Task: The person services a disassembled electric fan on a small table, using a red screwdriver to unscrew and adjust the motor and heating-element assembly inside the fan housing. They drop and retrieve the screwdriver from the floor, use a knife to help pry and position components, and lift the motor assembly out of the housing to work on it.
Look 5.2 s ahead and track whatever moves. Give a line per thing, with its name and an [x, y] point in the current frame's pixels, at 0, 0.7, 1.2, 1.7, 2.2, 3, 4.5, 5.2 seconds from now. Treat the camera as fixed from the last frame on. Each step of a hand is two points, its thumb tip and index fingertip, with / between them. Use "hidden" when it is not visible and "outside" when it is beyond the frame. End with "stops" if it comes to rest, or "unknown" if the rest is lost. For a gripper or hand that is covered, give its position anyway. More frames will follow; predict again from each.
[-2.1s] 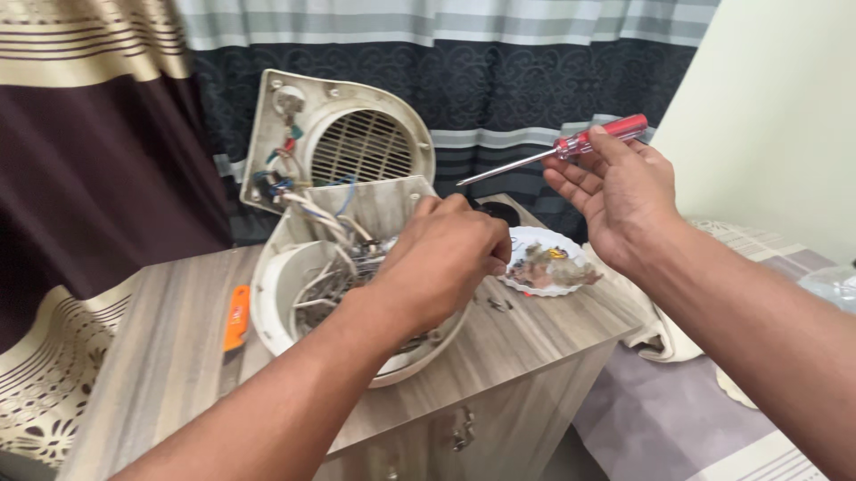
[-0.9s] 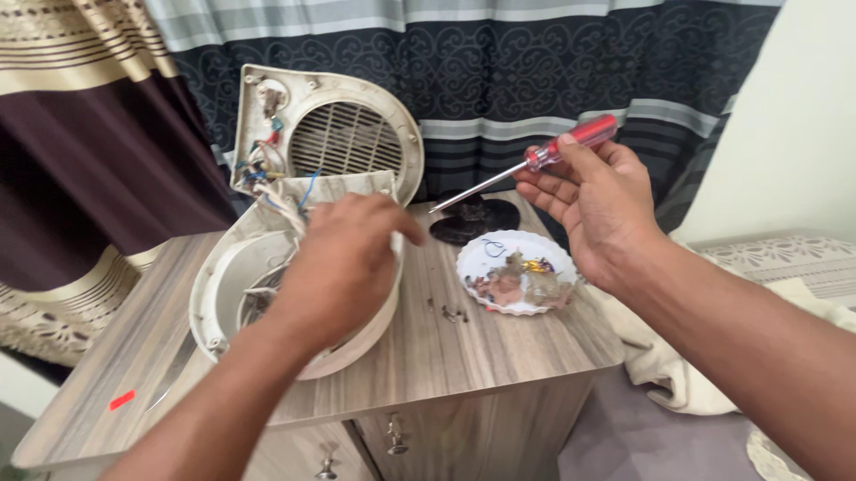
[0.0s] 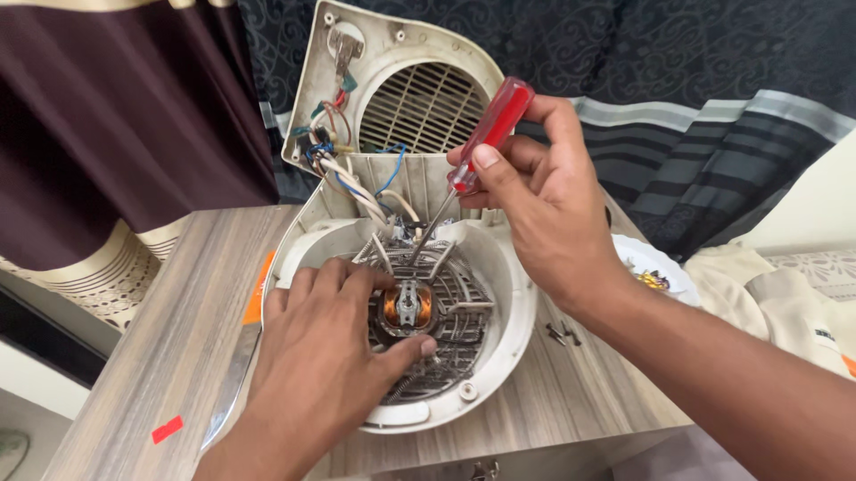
red-handled screwdriver: [465, 174] [473, 207] [443, 213] [524, 164] [543, 182] [582, 163] [419, 187] [246, 251]
motor and heating-element assembly: [412, 310] [412, 310] [412, 310] [412, 310] [422, 299] [288, 164] [124, 283] [136, 292]
left hand: [432, 342]/[385, 276] [453, 377]/[365, 241] [438, 349]/[369, 251] [419, 311]/[361, 232] [417, 308]/[353, 290] [216, 147]/[276, 144] [108, 280]/[166, 265] [120, 285]/[202, 264]
right hand: [484, 149]/[497, 110] [496, 186]/[518, 140] [453, 202]/[473, 157] [563, 139]/[584, 121] [588, 160]/[597, 146] [638, 131]/[615, 141] [428, 150]/[504, 73] [271, 231]/[336, 173]

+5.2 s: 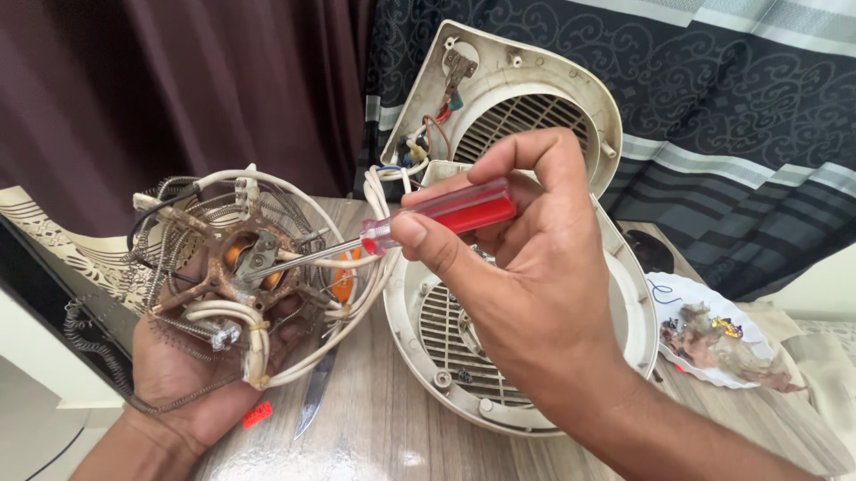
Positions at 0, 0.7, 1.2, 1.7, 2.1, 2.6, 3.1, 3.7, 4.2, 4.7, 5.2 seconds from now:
red-handled screwdriver: [379, 238] [407, 292] [405, 302] [401, 317] [411, 328] [409, 334] [418, 338] [409, 333] [418, 333] [410, 328] [403, 327]
motor and heating-element assembly: [245, 263] [250, 265] [255, 261] [262, 256] [263, 260] [269, 259] [271, 260] [276, 264] [276, 269] [277, 267] [271, 263]
left hand: [191, 253]/[266, 244] [204, 234]/[275, 233] [211, 226]/[288, 220] [230, 229]/[281, 211] [223, 221]/[293, 218] [218, 223]/[277, 221] [227, 224]/[273, 225] [230, 229]/[269, 233] [239, 229]/[280, 232] [240, 233]/[277, 238] [214, 233]/[257, 225]
right hand: [412, 222]/[477, 175] [419, 318]/[421, 285] [426, 318]/[424, 318] [420, 329]/[420, 336] [425, 334]/[427, 359] [423, 341]/[420, 361] [443, 340]/[428, 364] [412, 337]/[381, 352] [400, 330]/[418, 326] [417, 331]/[383, 324] [427, 262]/[417, 317]

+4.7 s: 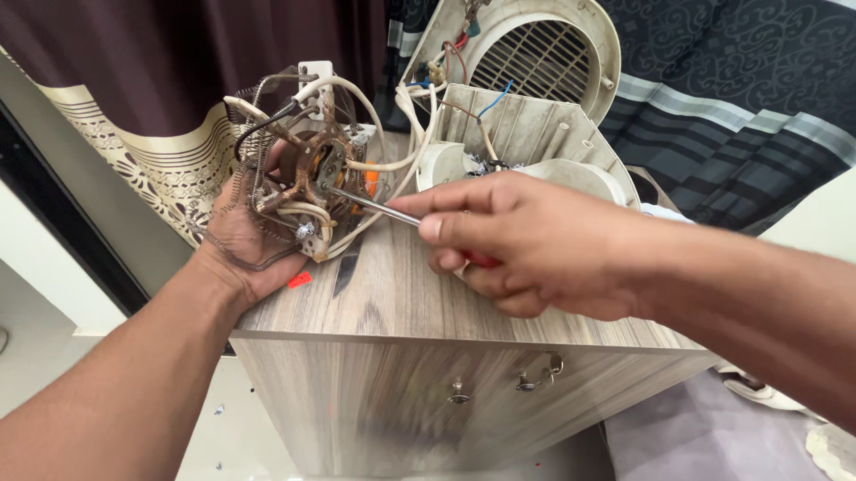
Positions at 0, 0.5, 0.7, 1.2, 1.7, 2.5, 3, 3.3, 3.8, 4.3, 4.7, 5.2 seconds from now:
red-handled screwdriver: [428, 226] [426, 213] [419, 224] [427, 221] [433, 236] [433, 241] [435, 236] [431, 241] [426, 244] [440, 233] [429, 244] [437, 234]
left hand: [269, 146]/[302, 156] [246, 144]/[283, 143] [253, 143]/[294, 145] [270, 141]/[299, 143] [267, 145]/[305, 152] [262, 145]/[291, 154] [261, 145]/[290, 157] [261, 144]/[289, 154] [260, 144]/[298, 153] [247, 144]/[287, 153] stops
right hand: [435, 225]/[403, 225] [448, 160]/[440, 201] [425, 193]/[422, 218] [426, 208]/[411, 200] [438, 214]/[397, 233] [446, 231]/[426, 265] [466, 224]/[432, 266] [444, 231]/[416, 246] [465, 216]/[398, 244] [438, 259]/[421, 213] [426, 239]/[442, 285] [451, 223]/[477, 273]

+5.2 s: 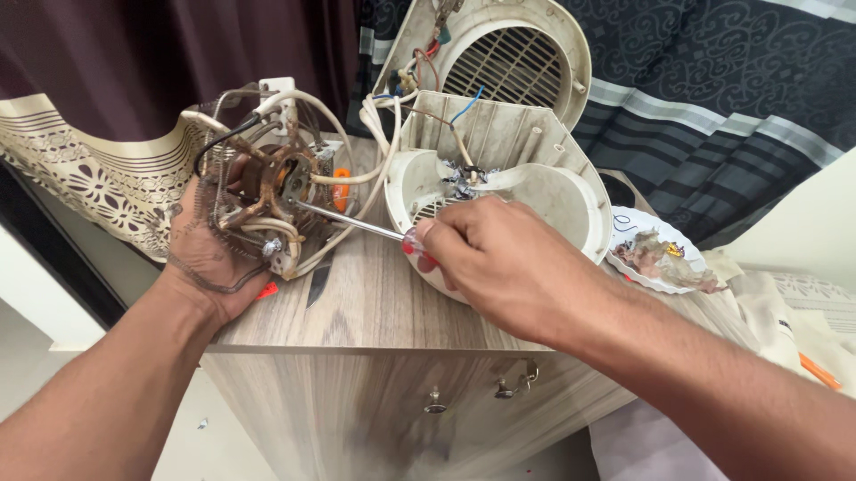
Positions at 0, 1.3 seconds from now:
red-handled screwdriver: [412, 240] [424, 225]
right hand: [425, 230]/[454, 280] [420, 220]/[448, 251]

